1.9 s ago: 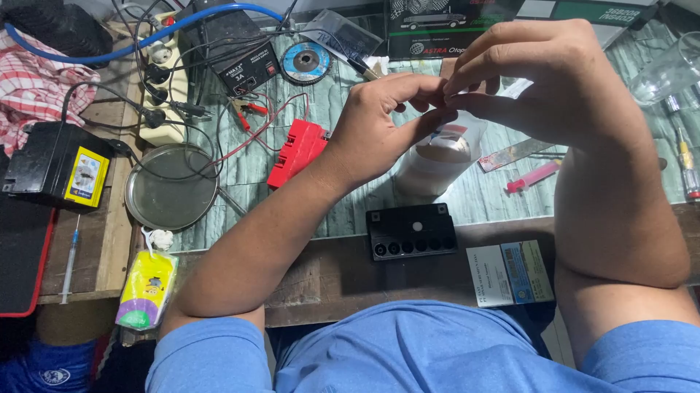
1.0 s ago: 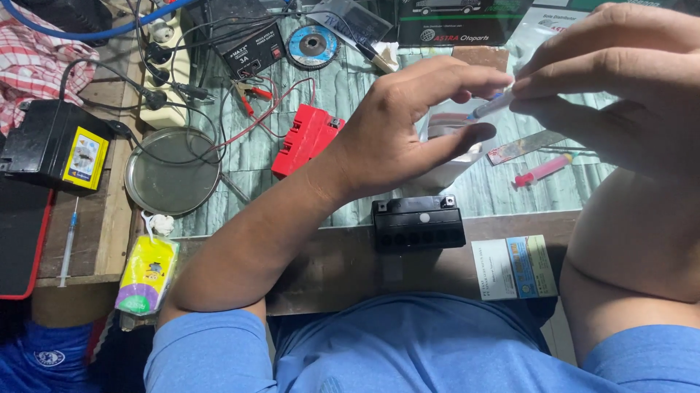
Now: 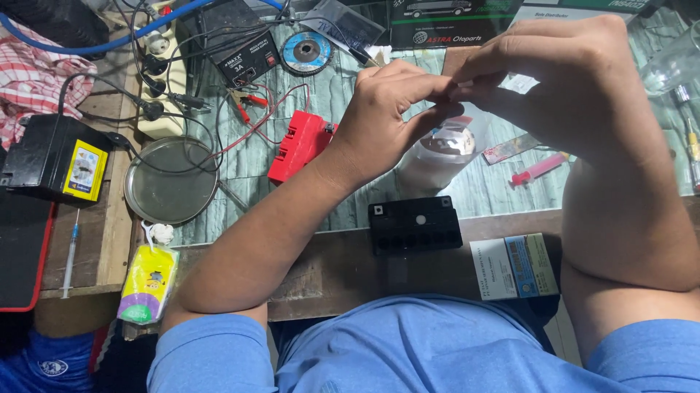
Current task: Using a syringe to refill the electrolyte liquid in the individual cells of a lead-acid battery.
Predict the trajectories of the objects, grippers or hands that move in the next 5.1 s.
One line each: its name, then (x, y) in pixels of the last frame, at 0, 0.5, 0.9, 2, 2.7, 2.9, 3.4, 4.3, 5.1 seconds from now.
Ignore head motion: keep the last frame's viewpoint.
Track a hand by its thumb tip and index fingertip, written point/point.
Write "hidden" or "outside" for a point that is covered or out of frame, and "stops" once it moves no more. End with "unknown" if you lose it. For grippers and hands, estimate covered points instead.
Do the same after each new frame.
left hand: (460, 114)/(464, 89) (459, 113)/(469, 87) (459, 114)/(470, 91) (462, 118)/(456, 116) (463, 118)/(465, 111) (461, 120)/(465, 104) (460, 118)/(463, 101) (462, 124)/(460, 107) (458, 102)/(478, 89)
right hand: (449, 85)/(471, 83) (441, 84)/(461, 65) (445, 82)/(476, 57) (455, 63)/(497, 50) (462, 54)/(501, 50) (467, 57)/(510, 44) (479, 44)/(515, 41) (481, 53)/(513, 33) (458, 64)/(487, 45)

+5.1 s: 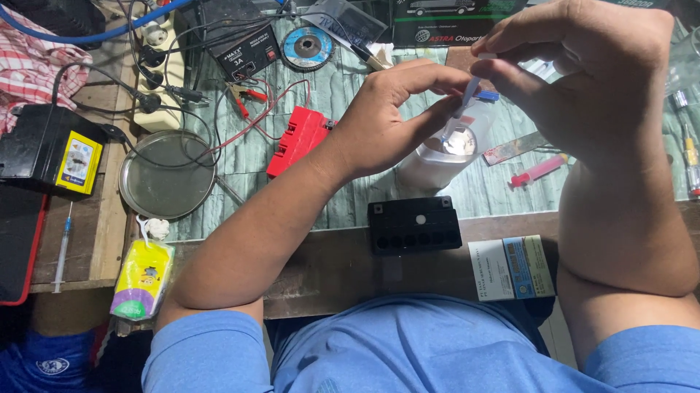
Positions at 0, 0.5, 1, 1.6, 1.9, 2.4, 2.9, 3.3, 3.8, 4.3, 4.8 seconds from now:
clear plastic syringe with blue needle hub: (463, 104) (460, 106) (462, 106) (463, 103) (467, 96) (468, 98) (465, 96) (462, 99) (465, 97) (474, 95) (484, 99)
left hand: (463, 102)/(483, 89) (462, 108)/(477, 98) (464, 113)/(478, 102) (465, 114)/(478, 97) (468, 113)/(478, 94) (465, 109)/(478, 97) (461, 101)/(474, 93) (462, 99)/(476, 88) (467, 110)/(471, 81) (462, 108)/(472, 75) (473, 112)/(467, 97)
right hand: (463, 63)/(494, 44) (468, 69)/(502, 43) (480, 58)/(513, 48) (479, 55)/(514, 54) (489, 49)/(529, 46) (491, 46)/(528, 47) (485, 52)/(526, 46) (464, 56)/(502, 49) (480, 57)/(513, 39) (515, 45)/(469, 52) (552, 54)/(456, 58)

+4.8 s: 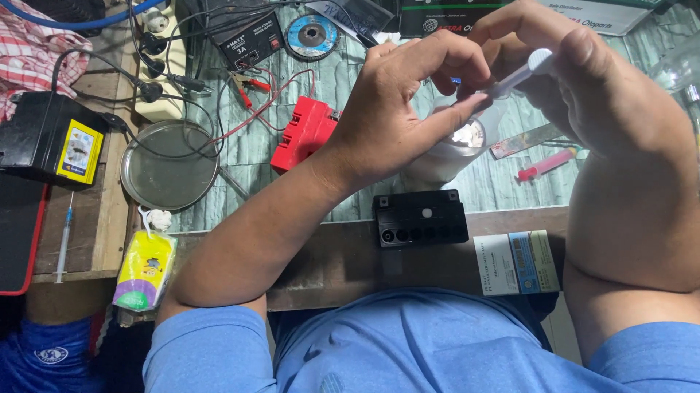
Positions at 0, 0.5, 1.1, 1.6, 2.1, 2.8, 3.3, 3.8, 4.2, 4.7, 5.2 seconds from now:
clear plastic syringe with blue needle hub: (498, 90) (500, 89) (557, 45) (533, 178) (467, 197) (454, 198) (436, 212) (428, 219) (429, 218) (427, 210) (434, 186)
left hand: (486, 103)/(480, 88) (484, 99)/(481, 79) (407, 174)/(393, 176) (383, 189)/(399, 178) (384, 195)/(410, 191) (381, 197)/(413, 189) (381, 197)/(411, 189) (382, 199)/(409, 193) (382, 197)/(409, 193) (383, 196)/(411, 193) (372, 188)/(409, 196)
right hand: (574, 41)/(468, 47) (568, 38)/(446, 54) (650, 22)/(567, 72) (582, 162)/(546, 213) (520, 157)/(478, 221) (527, 178)/(454, 234) (467, 183)/(433, 230) (463, 209)/(409, 225) (460, 208)/(411, 218) (450, 195)/(407, 205) (454, 150)/(418, 179)

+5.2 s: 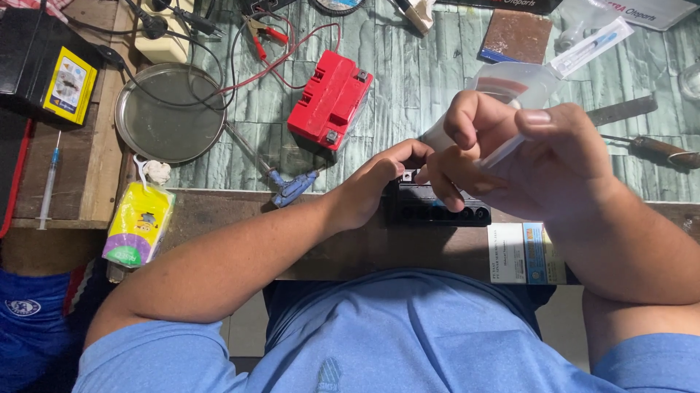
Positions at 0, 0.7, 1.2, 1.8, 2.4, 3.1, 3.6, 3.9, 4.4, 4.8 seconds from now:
clear plastic syringe with blue needle hub: (489, 160) (467, 178) (445, 196) (442, 197) (492, 177) (480, 185) (482, 185) (484, 183) (474, 183) (480, 182)
left hand: (403, 160)/(433, 174) (404, 161)/(436, 166) (403, 162)/(431, 170) (404, 163)/(435, 169) (405, 164)/(436, 167) (405, 165)/(437, 166) (403, 165)/(437, 166) (405, 164)/(437, 166) (405, 164)/(437, 166) (407, 176)/(437, 164)
right hand: (523, 121)/(470, 152) (509, 148)/(458, 170) (458, 182)/(434, 185) (445, 182)/(441, 183) (511, 159)/(504, 156) (491, 169)/(484, 167) (487, 170)/(484, 167) (489, 169)/(484, 166) (480, 171)/(478, 168) (487, 172)/(478, 169)

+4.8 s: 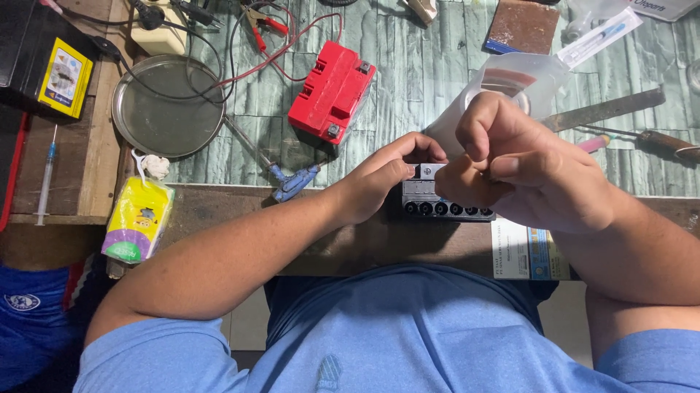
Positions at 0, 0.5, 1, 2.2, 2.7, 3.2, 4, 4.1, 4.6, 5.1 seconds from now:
clear plastic syringe with blue needle hub: (489, 177) (565, 152) (593, 141) (663, 26) (649, 15) (646, 26) (574, 157) (552, 179) (490, 192) (482, 189)
left hand: (411, 171)/(441, 159) (422, 195)/(443, 155) (429, 202)/(448, 142) (413, 140)/(410, 145) (434, 80)/(445, 97) outside outside/(537, 2) (547, 7)/(526, 18) (523, 95)/(527, 114) (488, 91)/(494, 113)
right hand: (496, 166)/(487, 164) (625, 149)/(580, 137) (668, 132)/(610, 120) outside (678, 14)/outside (661, 15)/outside (583, 165)/(576, 129) (571, 183)/(559, 159) (523, 205)/(501, 201) (519, 204)/(493, 191)

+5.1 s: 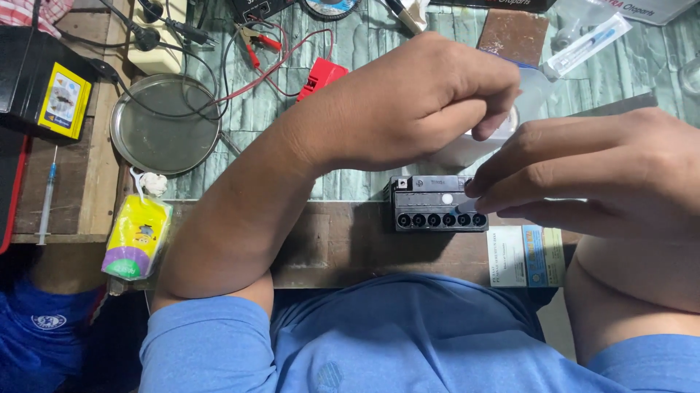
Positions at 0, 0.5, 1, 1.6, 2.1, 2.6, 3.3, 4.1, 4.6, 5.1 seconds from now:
clear plastic syringe with blue needle hub: (469, 206) (454, 218) (454, 220) (464, 215) (470, 211) (470, 208) (475, 215) (483, 204) (493, 199) (492, 186)
left hand: (470, 113)/(477, 134) (452, 151)/(447, 161) (469, 167)/(418, 196) (443, 226)/(453, 217) (461, 230)/(470, 216) (449, 216)/(471, 215) (464, 236)/(472, 220) (458, 218)/(466, 213) (479, 227)/(485, 209) (474, 216)/(473, 200)
right hand: (505, 221)/(480, 208) (485, 235)/(460, 227) (467, 226)/(464, 223) (482, 232)/(455, 217) (478, 219)/(458, 210) (478, 225)/(458, 200) (492, 225)/(486, 212) (520, 209)/(484, 182) (531, 202)/(505, 179) (521, 191)/(502, 155)

